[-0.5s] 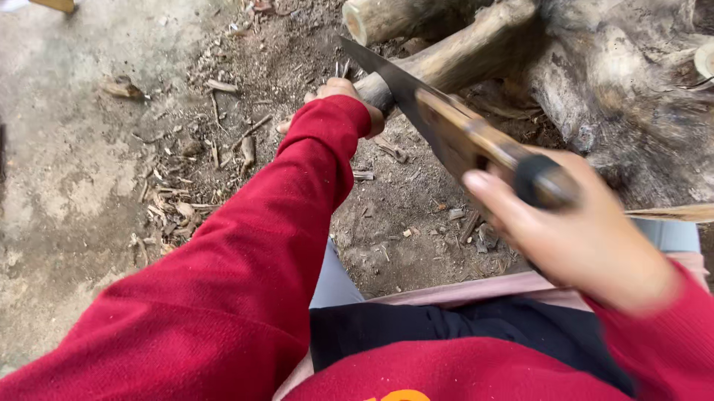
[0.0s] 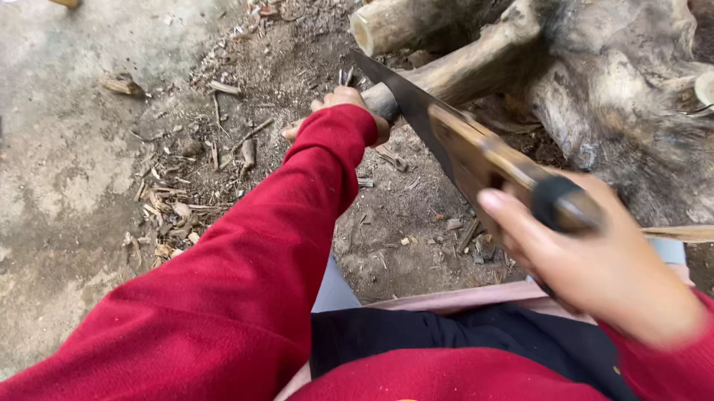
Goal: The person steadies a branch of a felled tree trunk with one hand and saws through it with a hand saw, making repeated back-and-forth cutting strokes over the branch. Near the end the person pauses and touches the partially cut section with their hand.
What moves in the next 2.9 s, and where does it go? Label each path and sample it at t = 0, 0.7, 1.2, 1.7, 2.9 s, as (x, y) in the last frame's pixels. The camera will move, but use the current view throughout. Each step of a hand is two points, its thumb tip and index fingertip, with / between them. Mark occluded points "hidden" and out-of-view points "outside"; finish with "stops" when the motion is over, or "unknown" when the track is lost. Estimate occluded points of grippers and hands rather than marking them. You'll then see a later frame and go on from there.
hand saw with wooden handle: (457, 145) (444, 136) (512, 190) (496, 220) hidden
left hand: (378, 135)/(340, 105) (379, 135)/(336, 101) (380, 147)/(346, 112) (373, 147)/(337, 114) (396, 138)/(346, 97)
right hand: (498, 213)/(513, 236) (483, 197)/(490, 217) (571, 278)/(572, 269) (544, 308)/(539, 290) unknown

